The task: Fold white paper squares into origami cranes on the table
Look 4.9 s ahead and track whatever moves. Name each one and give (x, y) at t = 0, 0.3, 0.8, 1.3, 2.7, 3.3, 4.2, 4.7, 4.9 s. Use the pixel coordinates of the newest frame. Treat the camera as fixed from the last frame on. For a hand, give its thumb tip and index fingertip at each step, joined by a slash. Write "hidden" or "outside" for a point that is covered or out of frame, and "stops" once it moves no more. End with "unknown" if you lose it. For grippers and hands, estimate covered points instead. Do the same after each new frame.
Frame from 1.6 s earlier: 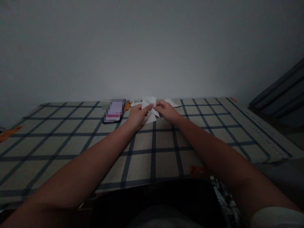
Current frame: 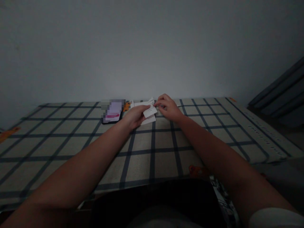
right hand: (158, 106)/(153, 107) (152, 116)/(149, 110) (152, 114)/(149, 112) (151, 113)/(156, 114) (152, 109)/(149, 106) (154, 111)/(148, 111) (152, 115)/(147, 108) (152, 113)/(149, 112) (151, 112)/(147, 107)

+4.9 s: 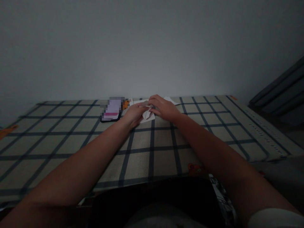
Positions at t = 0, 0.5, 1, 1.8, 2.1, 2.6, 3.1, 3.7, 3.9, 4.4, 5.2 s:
folded white origami paper: (147, 111) (147, 110) (147, 110) (150, 107) stops
left hand: (151, 108)/(151, 105) (152, 108)/(153, 103) (151, 108)/(153, 105) (152, 111)/(154, 100) (153, 111)/(154, 101) (153, 112)/(155, 107) (154, 110)/(156, 107) (155, 109)/(157, 107) (154, 109)/(155, 106) (155, 110)/(157, 105) (156, 111)/(157, 105)
right hand: (150, 110)/(146, 105) (152, 112)/(148, 103) (151, 112)/(147, 103) (152, 108)/(148, 99) (152, 109)/(149, 101) (152, 109)/(150, 104) (153, 107)/(150, 103) (152, 105)/(150, 103) (152, 105)/(149, 102) (153, 105)/(151, 99) (153, 103)/(155, 103)

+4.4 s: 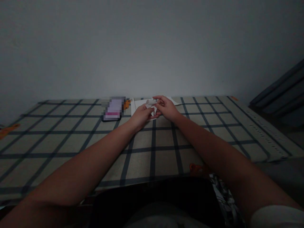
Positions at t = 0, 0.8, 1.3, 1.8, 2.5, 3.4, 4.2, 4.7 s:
folded white origami paper: (152, 106) (152, 106) (152, 109) (150, 110) (149, 111) (151, 108) stops
left hand: (157, 110)/(159, 105) (158, 111)/(158, 104) (155, 104)/(154, 105) (154, 102)/(152, 104) (153, 101)/(151, 102) (151, 102)/(154, 96) (151, 105)/(151, 95) (151, 105)/(149, 93)
right hand: (154, 105)/(152, 99) (155, 103)/(156, 103) (152, 107)/(153, 108) (152, 106)/(152, 109) (151, 107)/(151, 110) (155, 103)/(153, 103) (155, 108)/(151, 108) (153, 106)/(153, 107)

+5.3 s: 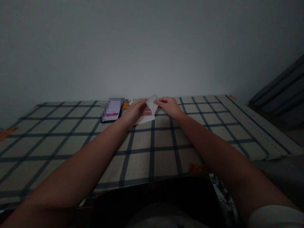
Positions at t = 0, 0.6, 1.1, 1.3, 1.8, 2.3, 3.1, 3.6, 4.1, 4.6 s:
folded white origami paper: (152, 104) (153, 106) (151, 106) (151, 106) (151, 108) (150, 106) (152, 110) (153, 110) stops
left hand: (147, 99)/(151, 99) (151, 104)/(153, 105) (151, 104)/(151, 105) (151, 104)/(150, 105) (152, 105)/(150, 108) (152, 104)/(150, 107) (153, 107)/(151, 110) (155, 109)/(152, 112) stops

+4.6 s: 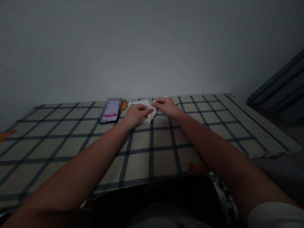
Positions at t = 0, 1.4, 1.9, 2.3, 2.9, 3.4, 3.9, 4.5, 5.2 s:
folded white origami paper: (151, 112) (149, 105) (150, 104) (149, 104) (152, 103) (154, 100) stops
left hand: (154, 109)/(151, 113) (149, 102)/(150, 104) (148, 101)/(149, 101) (148, 102)/(149, 100) (152, 106)/(148, 96) (155, 107)/(150, 97) (154, 107)/(149, 97) (155, 109)/(150, 98) (154, 109)/(152, 100)
right hand: (152, 104)/(155, 108) (150, 104)/(153, 105) (150, 103)/(155, 104) (150, 103)/(154, 104) (152, 101)/(154, 102) (154, 98)/(156, 100) stops

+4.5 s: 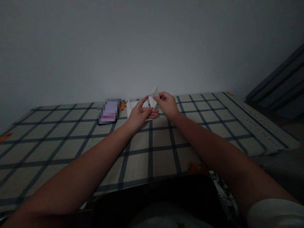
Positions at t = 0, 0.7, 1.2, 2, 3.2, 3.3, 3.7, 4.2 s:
folded white origami paper: (153, 99) (153, 99) (149, 105) (147, 107) (149, 105) (149, 105) (149, 105) (146, 106)
left hand: (154, 109)/(149, 98) (153, 108)/(150, 100) (147, 102)/(147, 101) (146, 102)/(146, 105) (150, 105)/(148, 104) (150, 104)/(148, 104) (149, 104)/(147, 105) (145, 101)/(143, 108)
right hand: (153, 96)/(155, 99) (152, 98)/(154, 100) (149, 104)/(149, 101) (147, 109)/(150, 112) (150, 103)/(151, 107) (150, 103)/(150, 107) (149, 103)/(151, 108) (148, 106)/(150, 111)

